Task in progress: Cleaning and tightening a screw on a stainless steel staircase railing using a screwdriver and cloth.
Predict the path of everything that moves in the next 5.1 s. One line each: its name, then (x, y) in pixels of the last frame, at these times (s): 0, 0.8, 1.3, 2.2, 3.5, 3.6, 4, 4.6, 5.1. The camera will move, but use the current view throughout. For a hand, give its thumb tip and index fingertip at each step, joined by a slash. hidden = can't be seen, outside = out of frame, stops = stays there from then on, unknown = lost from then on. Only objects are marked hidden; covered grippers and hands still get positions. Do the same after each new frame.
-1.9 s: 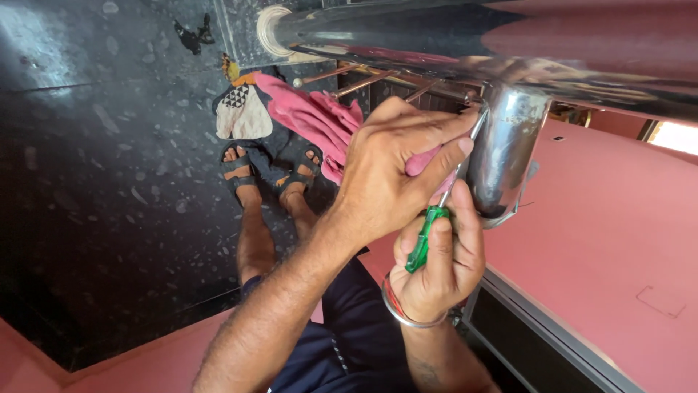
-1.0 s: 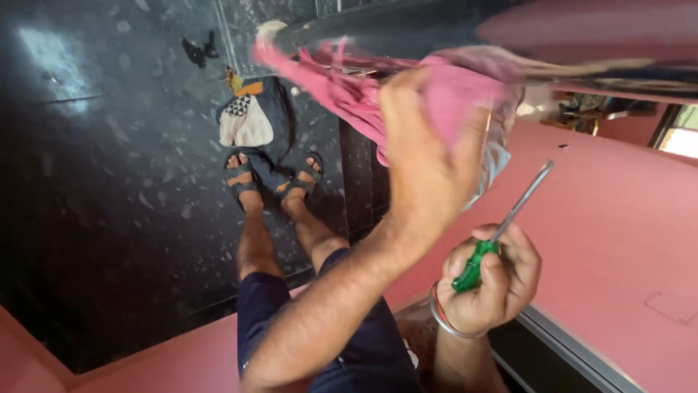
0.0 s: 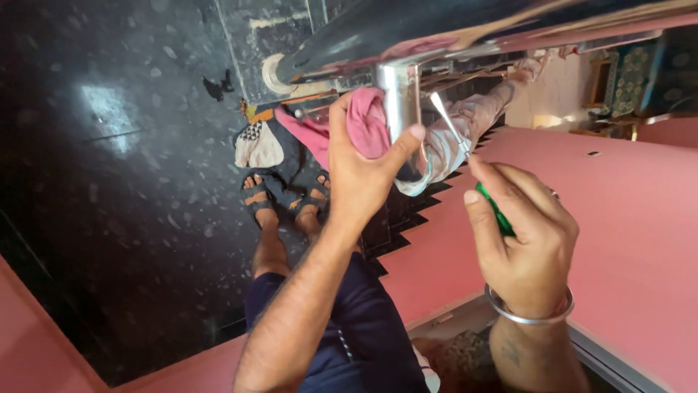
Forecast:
pink cloth: (362, 127) (362, 137) (366, 137) (377, 140) (395, 148) (394, 145) (391, 152) (393, 167) (392, 168)
green-handled screwdriver: (478, 180) (441, 153) (437, 145) (451, 159) (478, 165) (465, 160) (482, 188) (474, 191) (482, 191)
left hand: (410, 125)/(370, 91) (412, 143)/(380, 92) (414, 141)/(385, 103) (415, 146)/(392, 109) (433, 151)/(414, 117) (433, 151)/(411, 116) (427, 154)/(410, 122) (434, 167)/(417, 144) (436, 164)/(414, 150)
right hand: (470, 186)/(480, 154) (451, 178)/(444, 150) (442, 185)/(440, 153) (451, 190)/(454, 160) (472, 197)/(476, 167) (463, 198)/(460, 169) (478, 199)/(484, 171) (470, 201)/(466, 170) (475, 199)/(476, 170)

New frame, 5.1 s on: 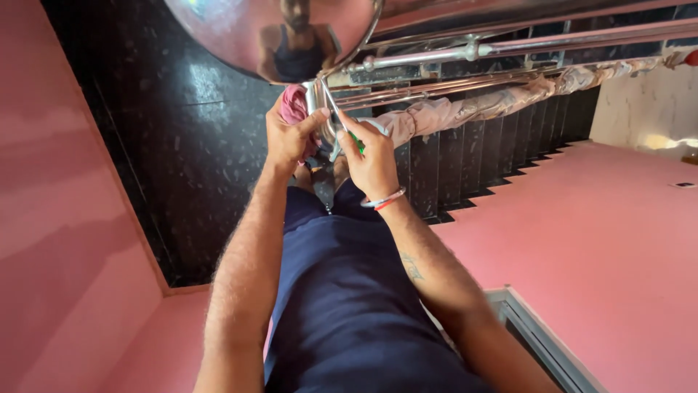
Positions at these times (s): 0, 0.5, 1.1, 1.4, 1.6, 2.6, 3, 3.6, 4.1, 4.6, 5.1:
pink cloth: (292, 106) (292, 102) (290, 100) (291, 100) (292, 98) (291, 99) (293, 99) (254, 106) (291, 77) (283, 83) (298, 99)
green-handled screwdriver: (346, 127) (342, 125) (332, 132) (325, 118) (334, 117) (327, 120) (320, 112) (354, 118) (371, 129) (341, 133) (304, 105)
left hand: (327, 108)/(315, 96) (325, 104)/(315, 91) (323, 105)/(312, 89) (323, 103)/(311, 86) (324, 104)/(311, 86) (323, 103)/(309, 79) (322, 104)/(310, 83) (316, 84)/(288, 60) (295, 81)/(282, 72) (280, 77)/(275, 67) (283, 74)/(296, 61)
right hand: (341, 133)/(339, 108) (338, 132)/(337, 107) (330, 138)/(327, 114) (330, 132)/(326, 108) (332, 123)/(331, 100) (326, 132)/(322, 109) (324, 126)/(320, 104) (349, 128)/(351, 104) (365, 134)/(367, 112) (338, 141)/(335, 118) (312, 131)/(306, 108)

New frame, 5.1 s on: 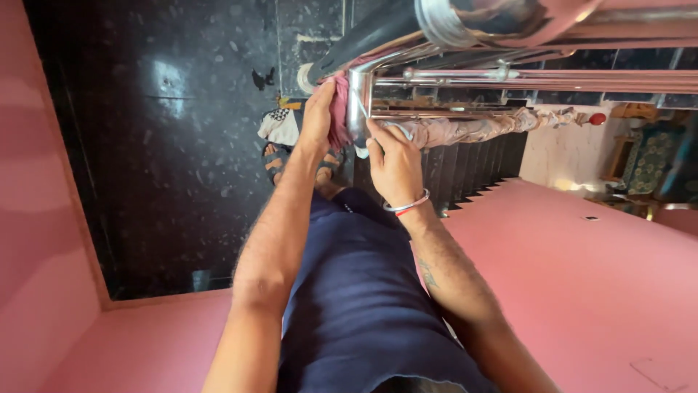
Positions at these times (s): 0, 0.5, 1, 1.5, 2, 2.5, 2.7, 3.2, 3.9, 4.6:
pink cloth: (339, 109) (345, 114) (344, 117) (342, 114) (337, 88) (303, 100) (300, 104) (339, 128) (295, 102) (346, 101)
green-handled screwdriver: (366, 116) (369, 109) (365, 108) (362, 107) (388, 132) (393, 131) (395, 133) (378, 127) (411, 173) (442, 165)
left hand: (331, 83)/(343, 74) (350, 94)/(356, 83) (347, 93)/(356, 86) (349, 94)/(357, 90) (353, 74)/(359, 77) (349, 69)/(349, 64) (357, 76)/(355, 72) (337, 113)/(339, 118) (346, 86)/(347, 101) (370, 103)/(365, 72)
right hand: (369, 140)/(368, 118) (371, 136)/(368, 116) (371, 135)/(365, 114) (369, 132)/(362, 112) (389, 143)/(387, 121) (392, 145)/(392, 126) (394, 146)/(393, 126) (395, 137)/(384, 119) (420, 167)/(415, 151) (438, 161)/(434, 153)

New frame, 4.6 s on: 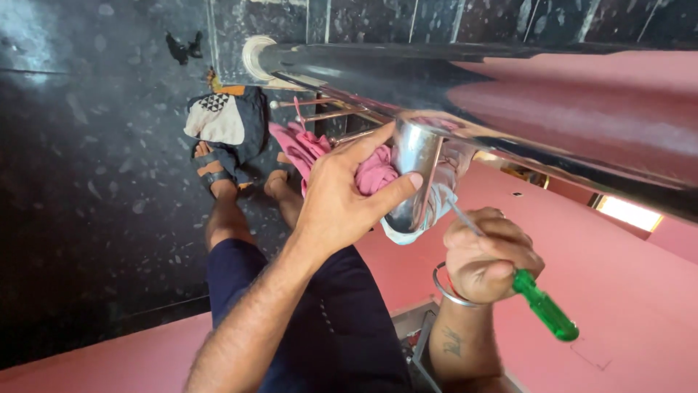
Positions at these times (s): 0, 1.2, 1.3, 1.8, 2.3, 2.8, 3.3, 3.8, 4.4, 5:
pink cloth: (369, 170) (320, 130) (319, 126) (315, 125) (313, 125) (314, 129) (309, 134) stops
green-handled screwdriver: (517, 275) (440, 247) (444, 246) (437, 243) (432, 241) (428, 234) (426, 239) (430, 236) stops
left hand: (416, 184)/(400, 120) (400, 167)/(392, 118) (399, 167)/(391, 116) (400, 165)/(390, 117) (399, 165)/(388, 118) (393, 162)/(386, 119) (395, 166)/(387, 122) stops
right hand: (514, 271)/(496, 245) (425, 213)/(442, 213) (429, 207)/(445, 208) (422, 199)/(433, 203) (419, 200)/(425, 201) (416, 193)/(419, 188) (402, 199)/(409, 186) (404, 197)/(411, 180) (414, 192)/(417, 182) (414, 190)/(416, 180)

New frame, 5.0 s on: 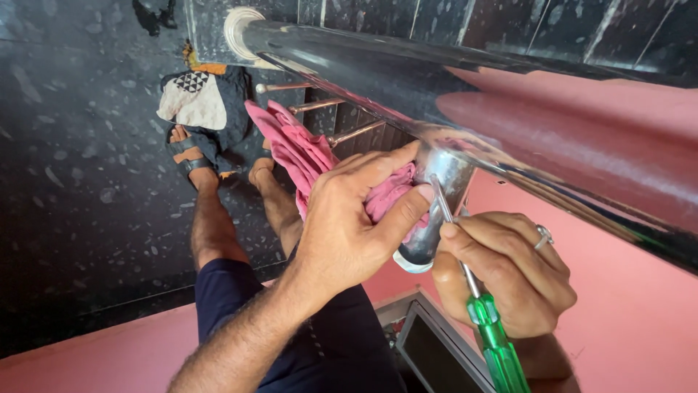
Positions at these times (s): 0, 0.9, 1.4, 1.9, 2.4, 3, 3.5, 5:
pink cloth: (318, 159) (359, 171) (477, 232) (442, 227) (428, 220) (414, 211) (402, 215) (400, 233)
green-handled screwdriver: (476, 290) (575, 314) (553, 316) (528, 327) (521, 318) (510, 305) (505, 310) (500, 272)
left hand: (424, 197)/(413, 148) (438, 171)/(419, 160) (511, 248)/(480, 201) (472, 238)/(450, 200) (458, 227)/(436, 191) (442, 220)/(425, 186) (429, 218)/(412, 191) (431, 219)/(415, 200)
right hand: (450, 232)/(456, 224) (548, 256)/(563, 250) (555, 287)/(555, 261) (516, 288)/(548, 296) (504, 284)/(535, 292) (496, 274)/(524, 279) (488, 276)/(520, 284) (493, 251)/(498, 242)

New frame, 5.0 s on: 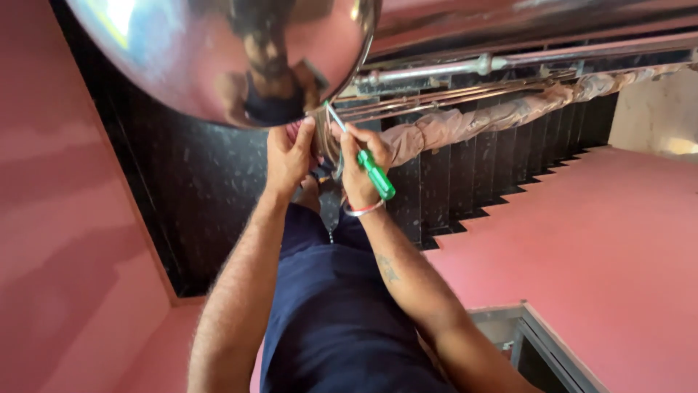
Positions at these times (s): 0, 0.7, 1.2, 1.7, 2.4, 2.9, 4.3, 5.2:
pink cloth: (293, 132) (285, 140) (299, 105) (283, 131) (293, 117) (316, 166) stops
green-handled screwdriver: (362, 154) (403, 162) (410, 162) (393, 162) (367, 153) (370, 153) (366, 149) (351, 152)
left hand: (308, 121)/(305, 115) (348, 123)/(334, 103) (310, 97)/(293, 94) (293, 124)/(282, 118) (303, 105)/(306, 101) (304, 109)/(307, 113) (304, 105)/(309, 106) (302, 106)/(303, 109)
right hand: (344, 134)/(346, 127) (390, 141)/(391, 135) (396, 141)/(396, 135) (376, 147)/(375, 138) (351, 137)/(351, 127) (352, 134)/(350, 127) (349, 129)/(350, 120) (335, 131)/(339, 122)

